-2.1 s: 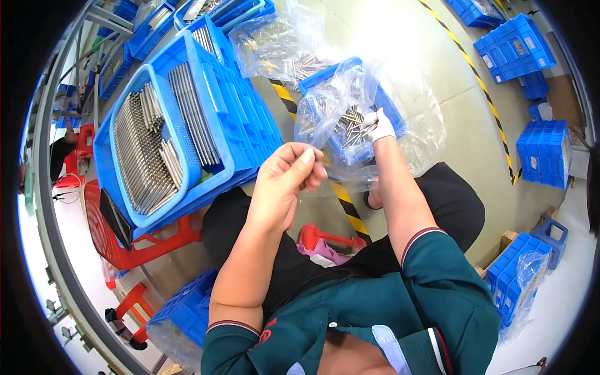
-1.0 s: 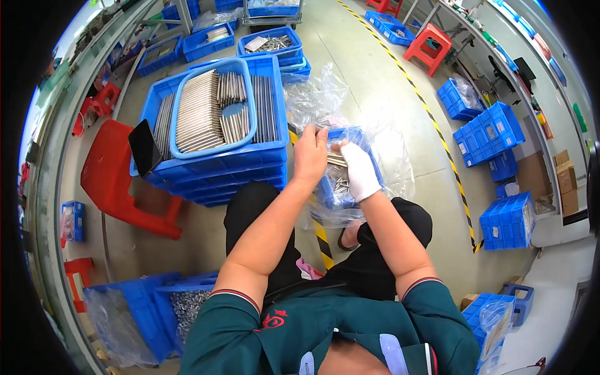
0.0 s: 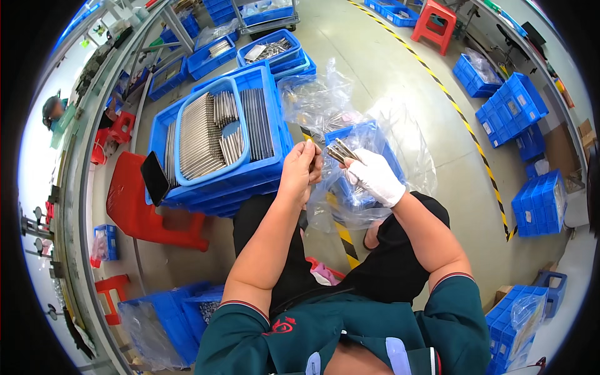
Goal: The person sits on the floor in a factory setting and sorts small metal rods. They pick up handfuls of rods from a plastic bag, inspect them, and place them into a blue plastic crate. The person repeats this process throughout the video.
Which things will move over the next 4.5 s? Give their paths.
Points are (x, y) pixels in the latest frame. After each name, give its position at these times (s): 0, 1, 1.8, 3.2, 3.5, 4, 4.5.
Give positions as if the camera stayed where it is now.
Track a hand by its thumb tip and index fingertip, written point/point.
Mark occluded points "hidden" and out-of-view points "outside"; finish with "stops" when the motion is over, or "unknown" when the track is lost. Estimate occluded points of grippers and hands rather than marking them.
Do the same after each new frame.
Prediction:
bunch of short metal rods: (343, 153) (341, 158) (342, 166) (343, 175) stops
left hand: (310, 143)/(318, 152) (327, 158)/(331, 161) (327, 157)/(327, 163) (331, 164)/(329, 167) (330, 162)/(330, 164) (328, 161)/(333, 162) (324, 157)/(326, 156)
right hand: (347, 161)/(345, 170) (346, 166)/(352, 165) (348, 171)/(351, 179) (346, 177)/(351, 182) stops

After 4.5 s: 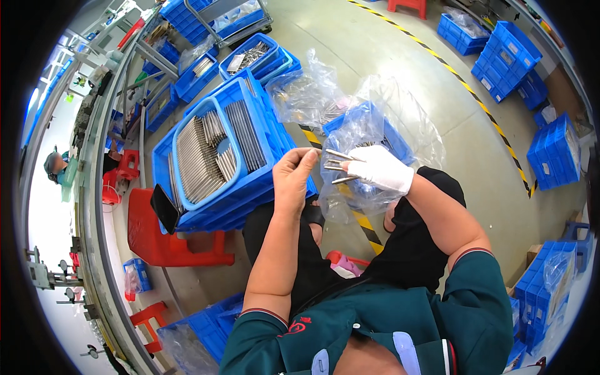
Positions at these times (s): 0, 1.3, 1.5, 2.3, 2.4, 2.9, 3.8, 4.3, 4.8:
bunch of short metal rods: (340, 165) (354, 205) (349, 177) (339, 159) (336, 163) (329, 185) (334, 151) (334, 152) (331, 159)
left hand: (315, 153)/(318, 152) (352, 165)/(357, 172) (316, 146)/(327, 150) (321, 150)/(327, 159) (316, 143)/(315, 151) (324, 146)/(321, 151) (307, 151)/(315, 156) (316, 155)/(323, 154) (310, 152)/(317, 155)
right hand: (343, 168)/(351, 172) (331, 200)/(331, 201) (336, 157)/(335, 164) (338, 141)/(333, 146) (340, 156)/(338, 160) (327, 182)/(328, 193) (343, 160)/(349, 162) (341, 161)/(348, 161) (341, 166)/(347, 171)

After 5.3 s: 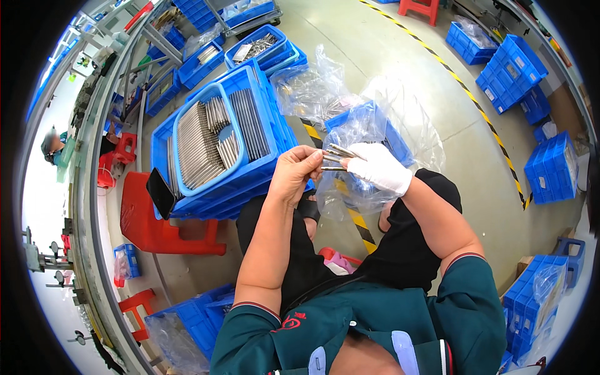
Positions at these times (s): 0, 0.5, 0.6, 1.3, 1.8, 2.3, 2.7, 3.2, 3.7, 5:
bunch of short metal rods: (337, 157) (338, 156) (337, 156) (338, 156) (337, 162) (337, 160) (337, 166) (341, 168) (331, 134) (228, 114)
left hand: (319, 151)/(322, 156) (316, 150)/(324, 150) (315, 151)/(323, 149) (312, 149)/(315, 151) (323, 156)/(323, 158) (326, 155)/(327, 154) (321, 151)/(324, 152) (331, 159)/(332, 159) (329, 155)/(327, 159) (324, 171)/(328, 167)
right hand: (345, 164)/(351, 168) (345, 163)/(352, 167) (345, 163)/(351, 166) (347, 160)/(353, 169) (341, 168)/(350, 171) (341, 166)/(349, 169) (341, 170)/(349, 173) (342, 175)/(348, 175) (336, 142)/(332, 147) (215, 104)/(220, 103)

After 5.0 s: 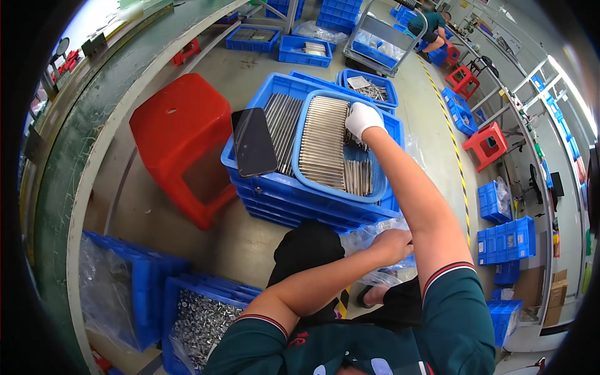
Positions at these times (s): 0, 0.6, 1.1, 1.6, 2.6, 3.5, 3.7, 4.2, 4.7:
right hand: (353, 117)/(352, 119) (381, 112)/(382, 105) (418, 228)/(416, 230) (381, 244)/(381, 243) (371, 228)/(372, 226) (383, 242)/(382, 242) (375, 253)/(375, 255) (372, 255)/(370, 255) (405, 252)/(405, 252)

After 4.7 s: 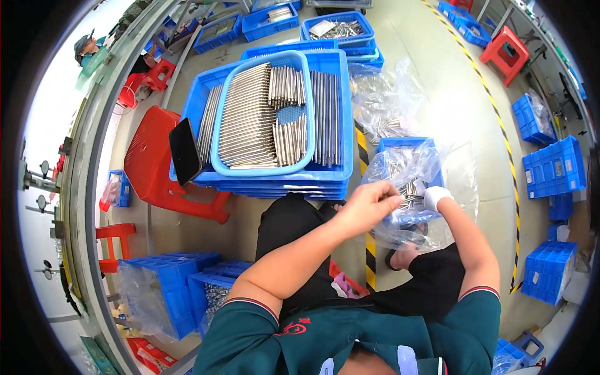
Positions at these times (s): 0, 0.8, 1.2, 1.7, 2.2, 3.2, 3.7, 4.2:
bunch of short metal rods: hidden (407, 191) (404, 190) (403, 193) (402, 195) (411, 204) (418, 224) (428, 215)
left hand: (401, 201)/(397, 202) (391, 186)/(392, 190) (391, 192)/(390, 192) (390, 186)/(390, 187) (389, 191)/(387, 191) (398, 201)/(394, 199) (406, 225)/(400, 224) (380, 194)/(376, 210)
right hand: (425, 201)/(427, 201) (408, 201)/(408, 206) (403, 201)/(404, 198) (405, 203)/(407, 204) (403, 206)/(404, 207) (412, 215)/(412, 213) (421, 234)/(419, 231) (432, 227)/(427, 223)

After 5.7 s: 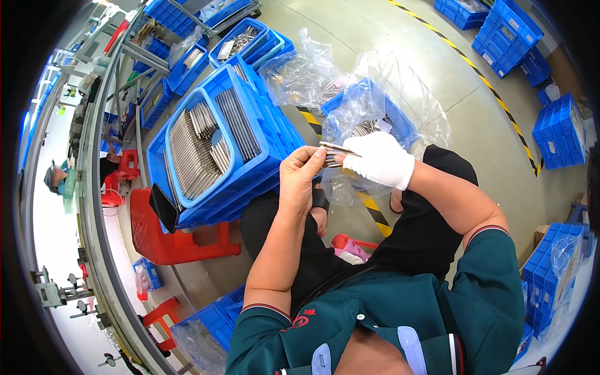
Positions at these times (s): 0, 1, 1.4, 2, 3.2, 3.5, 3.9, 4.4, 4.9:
bunch of short metal rods: (337, 155) (341, 164) (341, 166) (343, 149) (336, 153) stops
left hand: (321, 151)/(325, 152) (325, 156)/(323, 150) (320, 154)/(320, 151) (313, 148)/(316, 147) (323, 164)/(321, 152) (324, 166)/(320, 154) stops
right hand: (342, 160)/(353, 158) (346, 170)/(358, 167) (347, 171)/(358, 169) (346, 159)/(357, 163) stops

